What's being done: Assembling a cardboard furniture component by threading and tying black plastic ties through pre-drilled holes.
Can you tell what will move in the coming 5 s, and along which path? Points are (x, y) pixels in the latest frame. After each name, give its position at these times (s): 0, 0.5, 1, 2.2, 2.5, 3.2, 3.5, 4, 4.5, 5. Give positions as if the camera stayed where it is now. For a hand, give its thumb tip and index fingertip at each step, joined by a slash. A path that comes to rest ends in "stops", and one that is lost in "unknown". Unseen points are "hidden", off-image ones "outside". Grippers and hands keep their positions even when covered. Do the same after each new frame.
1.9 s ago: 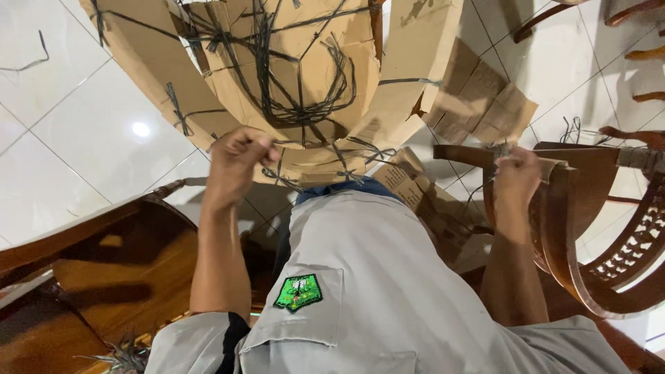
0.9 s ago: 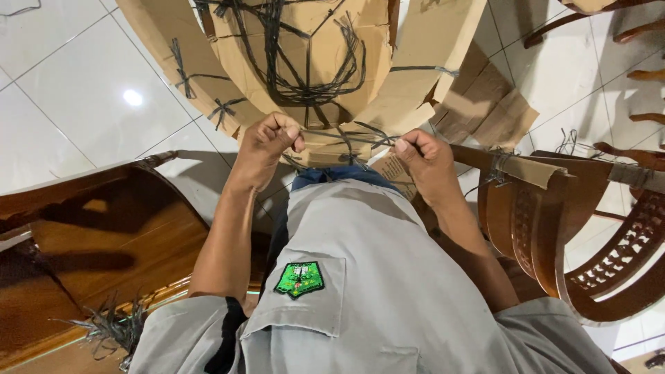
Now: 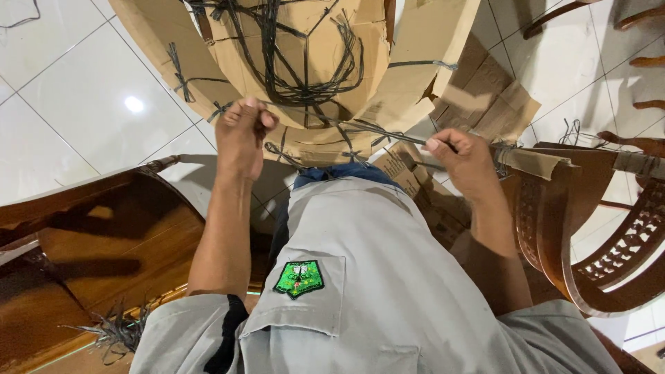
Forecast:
black plastic tie string: (348, 123) (400, 102) (405, 103) (392, 143) (375, 145) (390, 117) (406, 115) (425, 124) (437, 114) (441, 111)
left hand: (250, 98)/(262, 106) (273, 98)/(276, 92) (391, 125)/(387, 106) (394, 78)/(369, 105) (393, 75)/(381, 92) (384, 69)/(372, 82) (391, 97)/(395, 86) (422, 118)/(429, 114) (402, 75)/(406, 81) (421, 106)/(422, 107)
right hand: (426, 142)/(426, 147) (440, 134)/(436, 138) (431, 121)/(429, 124) (420, 140)/(417, 140) (408, 120)/(410, 109) (402, 128)/(402, 142) (412, 142)/(417, 154) (421, 141)/(433, 149) (449, 132)/(449, 141) (456, 116)/(458, 125)

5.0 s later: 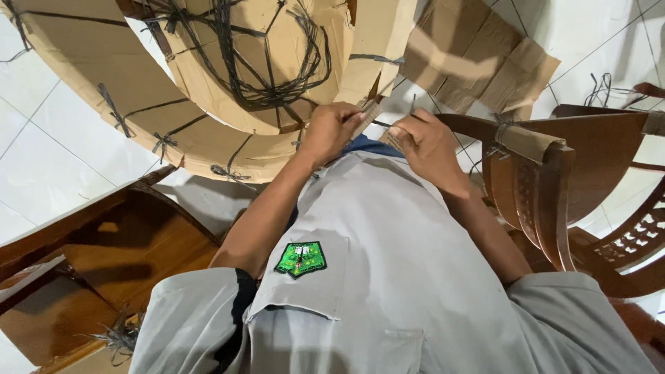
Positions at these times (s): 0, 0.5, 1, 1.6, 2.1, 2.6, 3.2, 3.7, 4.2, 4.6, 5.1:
black plastic tie string: (380, 123) (373, 111) (370, 102) (380, 108) (378, 110) (386, 112) (373, 106) (373, 108) (366, 105) (351, 107) (346, 109)
left hand: (361, 118)/(364, 117) (363, 132)/(367, 128) (373, 115)/(363, 131) (366, 110)/(356, 125) (370, 107)/(359, 126) (366, 115)/(358, 126) (374, 115)/(369, 124) (366, 106)/(365, 111) (351, 102)/(353, 99) (327, 104)/(328, 105) (309, 113)/(307, 105)
right hand: (393, 128)/(397, 137) (380, 102)/(383, 100) (383, 120)/(385, 126) (413, 107)/(407, 118) (405, 101)/(403, 114) (443, 104)/(436, 114) (375, 131)/(380, 101) (380, 117)/(383, 122) (373, 117)/(377, 126) (370, 119)/(374, 126) (369, 130)/(376, 135)

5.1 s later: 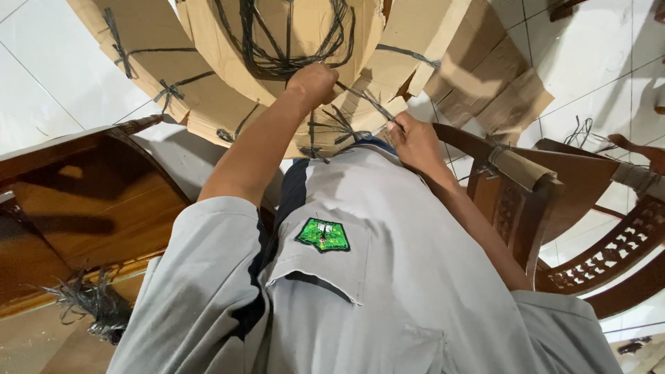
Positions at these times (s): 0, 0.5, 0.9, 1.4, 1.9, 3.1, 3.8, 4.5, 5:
black plastic tie string: (369, 100) (374, 103) (374, 104) (390, 96) (402, 98) (408, 106) (396, 92) (384, 104) (398, 114)
left hand: (326, 95)/(326, 87) (327, 98)/(320, 98) (336, 93)/(334, 91) (364, 85)/(365, 85) (371, 58)/(378, 64) (388, 111)/(390, 114) (398, 111)/(388, 125) (384, 87)/(382, 103) (382, 121)/(384, 111)
right hand: (392, 127)/(396, 133) (392, 129)/(398, 133) (390, 130)/(397, 137) (406, 121)/(408, 126) (410, 121)/(411, 127) (406, 121)/(408, 129) (405, 110)/(409, 96) (390, 114)/(391, 111) (396, 120)/(393, 117)

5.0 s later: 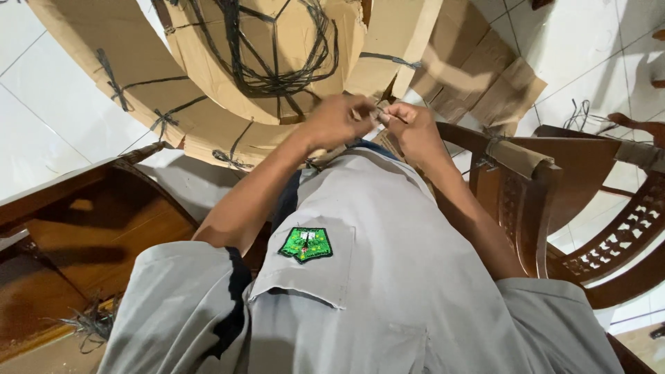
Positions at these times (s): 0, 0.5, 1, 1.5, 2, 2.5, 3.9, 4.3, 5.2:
black plastic tie string: (384, 114) (375, 112) (379, 111) (372, 107) (372, 105) (367, 104) (369, 110) (381, 112) (363, 102)
left hand: (370, 123)/(371, 113) (343, 103)/(344, 110) (354, 76)/(357, 88) (360, 99)/(358, 99) (353, 89)/(351, 96) (330, 65)/(333, 68) (351, 117)/(347, 118) (384, 95)/(380, 102) (322, 73)/(322, 76)
right hand: (383, 120)/(380, 118) (408, 125)/(405, 125) (413, 91)/(412, 102) (393, 108)/(399, 102) (390, 118)/(393, 109) (386, 120)/(398, 137) (387, 116)/(400, 136) (389, 115)/(401, 136) (387, 119)/(393, 139)

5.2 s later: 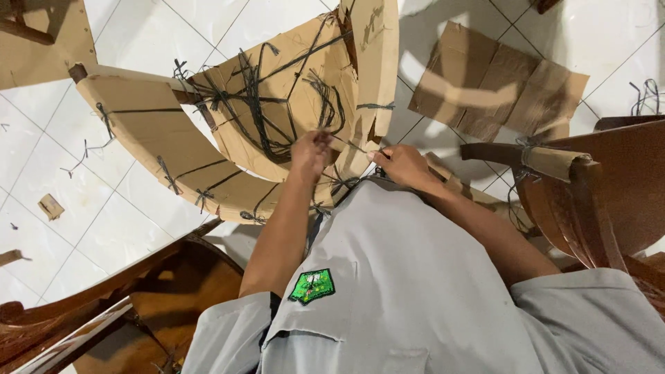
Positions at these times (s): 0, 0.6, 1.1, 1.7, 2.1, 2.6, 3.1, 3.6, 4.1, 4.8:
black plastic tie string: (353, 145) (361, 151) (363, 149) (358, 148) (362, 152) (363, 150) (366, 154) (368, 154) (371, 154) (372, 145)
left hand: (316, 130)/(317, 133) (344, 137)/(352, 141) (347, 134)/(351, 142) (333, 141)/(335, 151) (345, 147)/(345, 141) (345, 159)/(344, 157) (352, 141)/(351, 143) (358, 136)/(358, 139) (364, 143)/(365, 139) (368, 152)/(369, 139)
right hand: (374, 155)/(387, 171) (375, 158)/(383, 164) (376, 156)/(388, 170) (383, 158)/(399, 175) (381, 157)/(398, 174) (382, 158)/(397, 175) (383, 158)/(395, 174) (385, 159)/(395, 173) (387, 160)/(393, 169) (376, 149)/(372, 141)

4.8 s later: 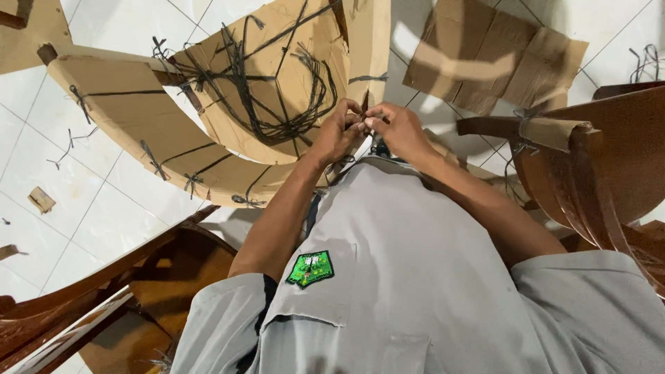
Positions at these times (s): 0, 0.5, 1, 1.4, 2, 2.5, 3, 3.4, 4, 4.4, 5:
black plastic tie string: (365, 121) (364, 118) (360, 122) (365, 137) (361, 119) stops
left hand: (361, 128)/(361, 115) (366, 127)/(365, 116) (358, 120)/(358, 123) (356, 122)/(355, 125) (357, 139)/(363, 134) (359, 130)/(360, 135) (356, 125)/(358, 129) (354, 123)/(356, 129) (353, 123)/(354, 129) (353, 123)/(352, 127) (354, 123)/(352, 119)
right hand: (369, 124)/(365, 116) (370, 118)/(371, 122) (380, 131)/(384, 136) (383, 141)/(388, 145) (363, 100)/(367, 108) (363, 131)/(360, 113) (364, 129)/(361, 121) (360, 127)/(363, 125) stops

